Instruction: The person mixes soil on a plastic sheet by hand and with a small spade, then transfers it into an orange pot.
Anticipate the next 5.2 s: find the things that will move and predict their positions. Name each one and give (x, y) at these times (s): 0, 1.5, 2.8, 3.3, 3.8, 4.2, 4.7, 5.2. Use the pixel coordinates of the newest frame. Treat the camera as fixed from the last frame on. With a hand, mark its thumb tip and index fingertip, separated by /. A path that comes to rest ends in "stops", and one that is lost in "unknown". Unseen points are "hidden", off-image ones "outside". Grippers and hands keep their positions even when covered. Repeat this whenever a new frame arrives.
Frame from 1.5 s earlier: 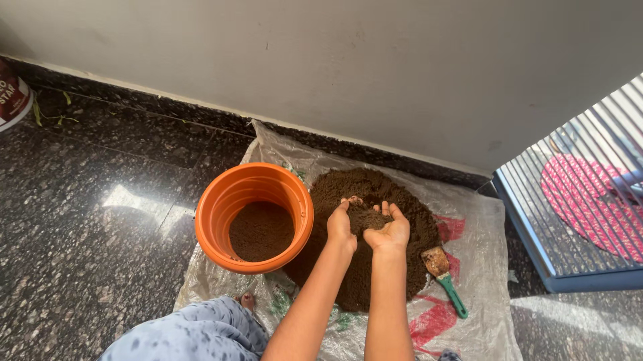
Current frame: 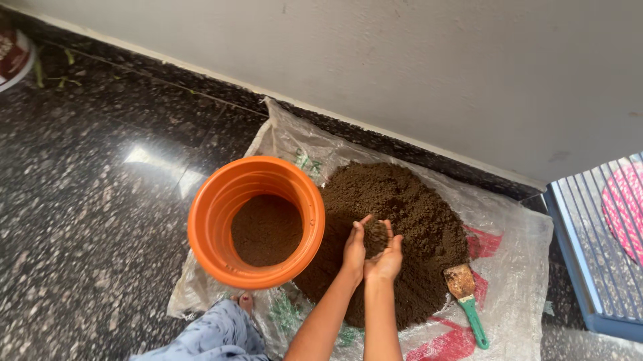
handful of brown soil: (375, 238) (264, 187) (267, 196) (252, 198) (247, 195) (256, 189) hidden hidden
left hand: (357, 221)/(372, 216) (224, 157)/(239, 144) (243, 165)/(253, 165) (226, 171)/(250, 173) (231, 169)/(247, 168) (257, 189)/(261, 179) (258, 219)/(261, 213) (262, 194)/(258, 195)
right hand: (401, 237)/(383, 222) (289, 160)/(281, 148) (297, 201)/(302, 176) (264, 197)/(272, 175) (277, 183)/(268, 182) (268, 195)/(263, 186) (273, 218)/(273, 214) (278, 198)/(271, 191)

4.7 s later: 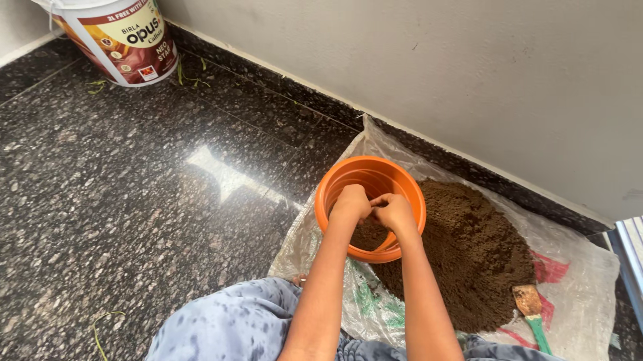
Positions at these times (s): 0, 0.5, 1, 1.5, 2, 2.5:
left hand: (362, 207)/(363, 203) (368, 187)/(362, 189) (356, 182)/(349, 187) (347, 174)/(348, 185) (358, 186)/(354, 191) (413, 186)/(410, 178)
right hand: (374, 209)/(372, 205) (380, 193)/(373, 187) (364, 241)/(373, 210) (350, 221)/(353, 203) (381, 216)/(376, 212) (452, 183)/(449, 177)

